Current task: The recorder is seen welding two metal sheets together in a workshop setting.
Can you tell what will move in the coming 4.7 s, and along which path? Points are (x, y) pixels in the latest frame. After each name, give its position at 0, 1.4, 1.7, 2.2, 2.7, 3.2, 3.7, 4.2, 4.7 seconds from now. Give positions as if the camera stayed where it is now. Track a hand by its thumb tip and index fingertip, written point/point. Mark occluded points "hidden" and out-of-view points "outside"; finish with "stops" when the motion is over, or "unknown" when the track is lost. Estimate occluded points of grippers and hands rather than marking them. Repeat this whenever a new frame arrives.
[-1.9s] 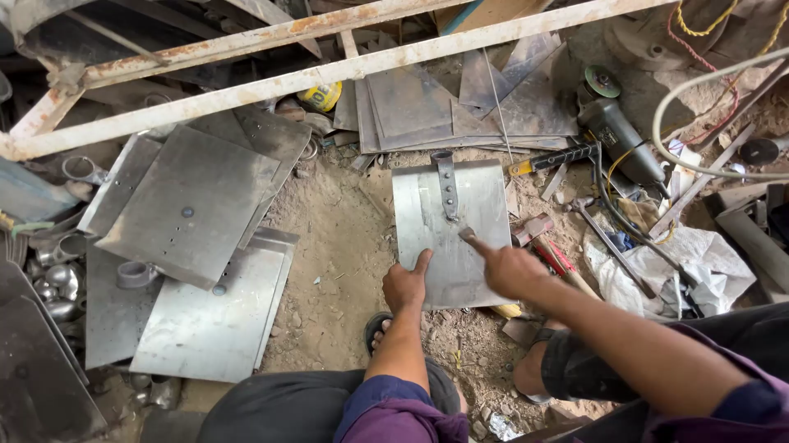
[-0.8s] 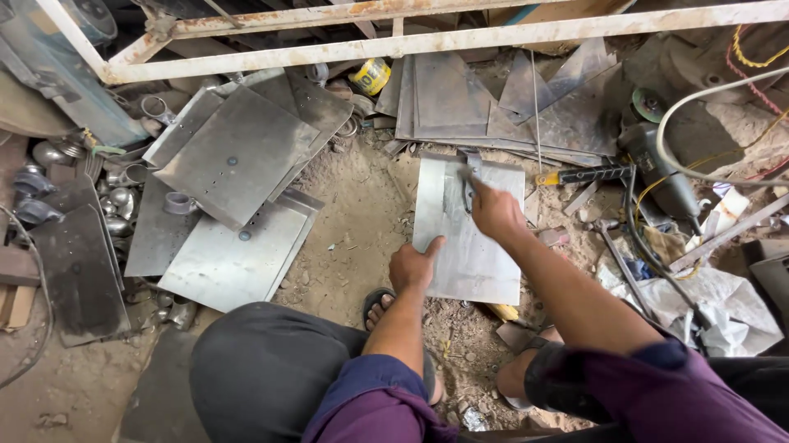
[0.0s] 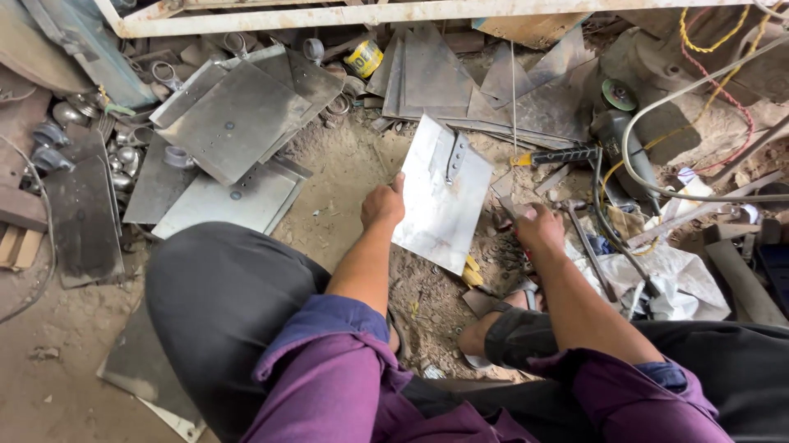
steel hoe blade with riveted socket: (441, 194) (444, 180) (442, 186) (451, 161) (445, 146) (426, 120) (402, 152) (384, 170) (410, 158)
flat steel chisel: (512, 213) hidden hidden hidden hidden (495, 215) stops
left hand: (402, 174)/(391, 198) (390, 183)/(393, 214) (389, 189)/(392, 218) (396, 183)/(410, 202) (419, 157)/(418, 184) (436, 161)/(440, 166) (391, 171)/(396, 170) (348, 175)/(347, 178) (354, 164)/(357, 180)
right hand: (522, 220)/(537, 202) (490, 184)/(493, 188) (485, 188)/(490, 189) (481, 157)/(491, 152) (464, 157)/(470, 168) (434, 158)/(441, 136) (404, 189)/(413, 165) (424, 200)/(431, 210) (466, 167)/(457, 190)

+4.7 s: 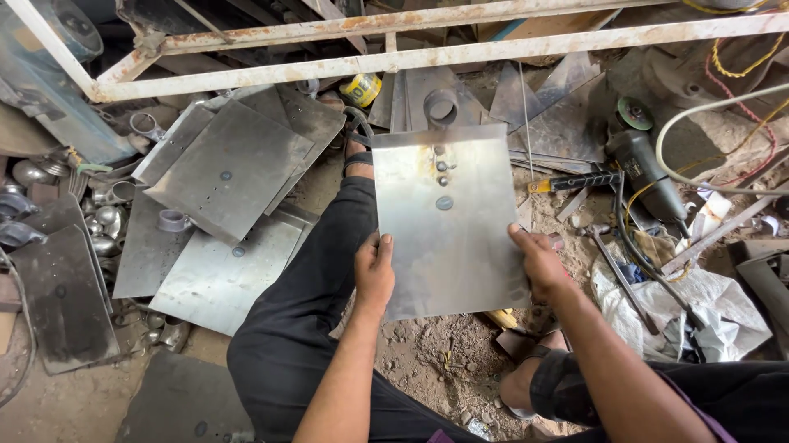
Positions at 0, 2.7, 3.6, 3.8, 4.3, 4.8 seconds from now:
left hand: (389, 235)/(392, 250) (536, 348)/(532, 336) outside outside outside/(634, 438) (602, 376)/(578, 374)

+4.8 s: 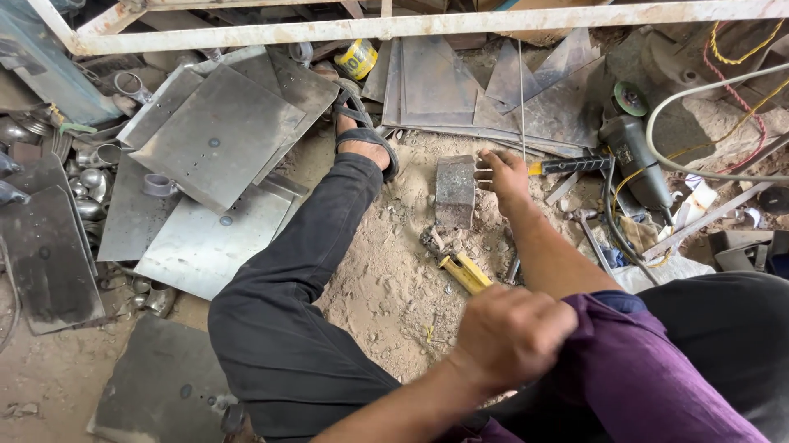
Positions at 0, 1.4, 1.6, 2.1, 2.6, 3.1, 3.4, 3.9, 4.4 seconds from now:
left hand: (571, 331)/(549, 329) (564, 396)/(559, 349) (580, 399)/(554, 349) (572, 369)/(545, 344) (636, 382)/(610, 363) (607, 290)/(575, 265) (371, 196)/(357, 182) (203, 205)/(187, 233) (207, 205)/(221, 208)
right hand: (484, 152)/(479, 156) (560, 144)/(540, 146) (572, 147)/(546, 145) (572, 155)/(543, 151) (520, 151)/(508, 155) (511, 194)/(508, 177) (577, 253)/(559, 228) (592, 254)/(575, 225) (607, 237)/(591, 208)

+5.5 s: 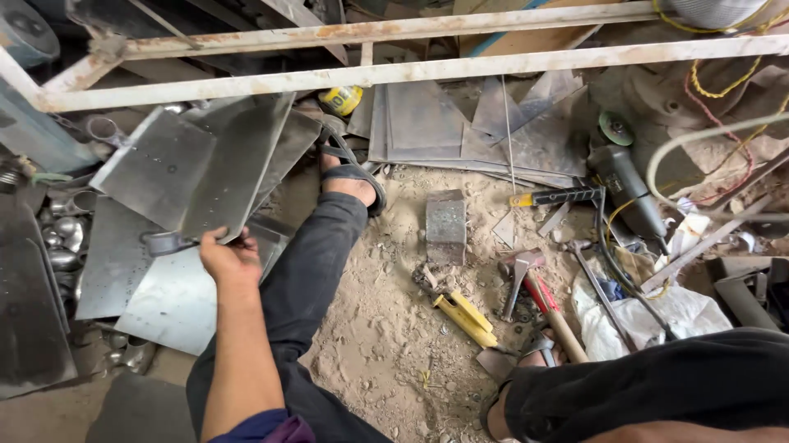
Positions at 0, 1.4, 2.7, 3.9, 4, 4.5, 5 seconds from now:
steel hoe blade with three open holes: (234, 170) (465, 268) (495, 301) (498, 264) (527, 252) (600, 266) (587, 275)
left hand: (213, 229)/(218, 223) (408, 230)/(386, 244) (378, 198)/(405, 219) (425, 275)/(423, 292) (417, 252)/(419, 274) (439, 210)/(441, 227) (440, 207)/(443, 233)
right hand: outside (568, 381)/(520, 324) (565, 252)/(549, 267) (560, 257)/(557, 280) (594, 255)/(588, 274) (674, 293)/(654, 302) (666, 292)/(646, 305)

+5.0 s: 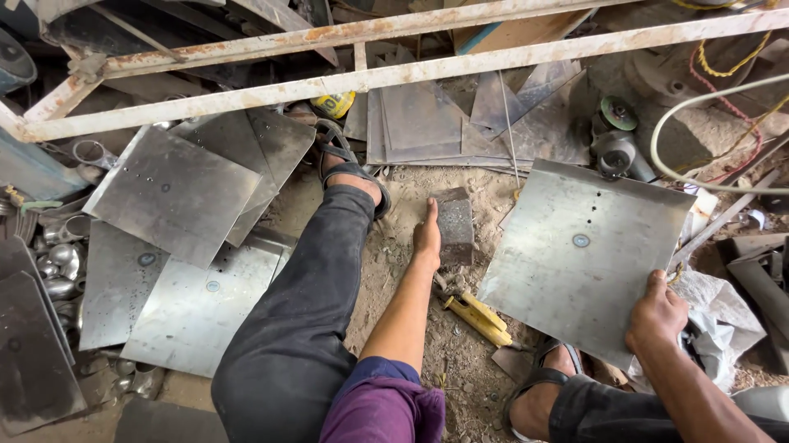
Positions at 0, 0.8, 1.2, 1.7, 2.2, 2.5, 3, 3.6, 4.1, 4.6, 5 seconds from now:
steel hoe blade with three open holes: (582, 258) (528, 258) (443, 264) (436, 263) (428, 259) (428, 261) (424, 259) (431, 255) (428, 253) stops
flat steel chisel: hidden hidden hidden hidden (510, 277) (510, 277) (510, 277) (522, 266) (532, 234) (423, 272) (435, 252)
left hand: (431, 200)/(436, 226) (413, 218)/(413, 235) (389, 272)/(396, 285) (386, 269)/(389, 281) (381, 266)/(380, 276) (380, 268)/(382, 278) (376, 262)/(378, 275) (384, 261)/(382, 277) (381, 260)/(381, 277) (398, 267)/(386, 274) (399, 266)/(388, 273)
right hand: (660, 270)/(642, 284) (599, 259)/(584, 274) (504, 243)/(501, 258) (501, 246)/(502, 251) (574, 240)/(569, 240) (536, 271)/(539, 269) (534, 279)/(536, 273) (505, 283)/(509, 276) (526, 250)/(528, 233) (443, 287)/(425, 261) (451, 270)/(432, 239)

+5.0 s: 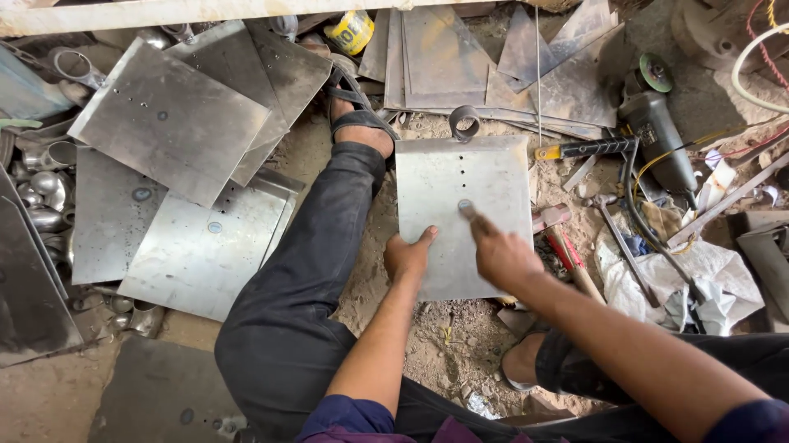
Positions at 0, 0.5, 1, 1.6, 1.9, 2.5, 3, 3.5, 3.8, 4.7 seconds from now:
flat steel chisel: (477, 220) (466, 229) (468, 193) (484, 185) (488, 179) (469, 198) (492, 176) (462, 182) (483, 173) (481, 164)
right hand: (492, 240)/(472, 206) (486, 239)/(473, 208) (481, 227)/(464, 190) (493, 218)/(476, 192) (487, 204)/(484, 185) (485, 209)/(480, 191) (482, 203)/(479, 183) (480, 198)/(482, 183) (485, 194)/(478, 176) (474, 192)/(475, 189)

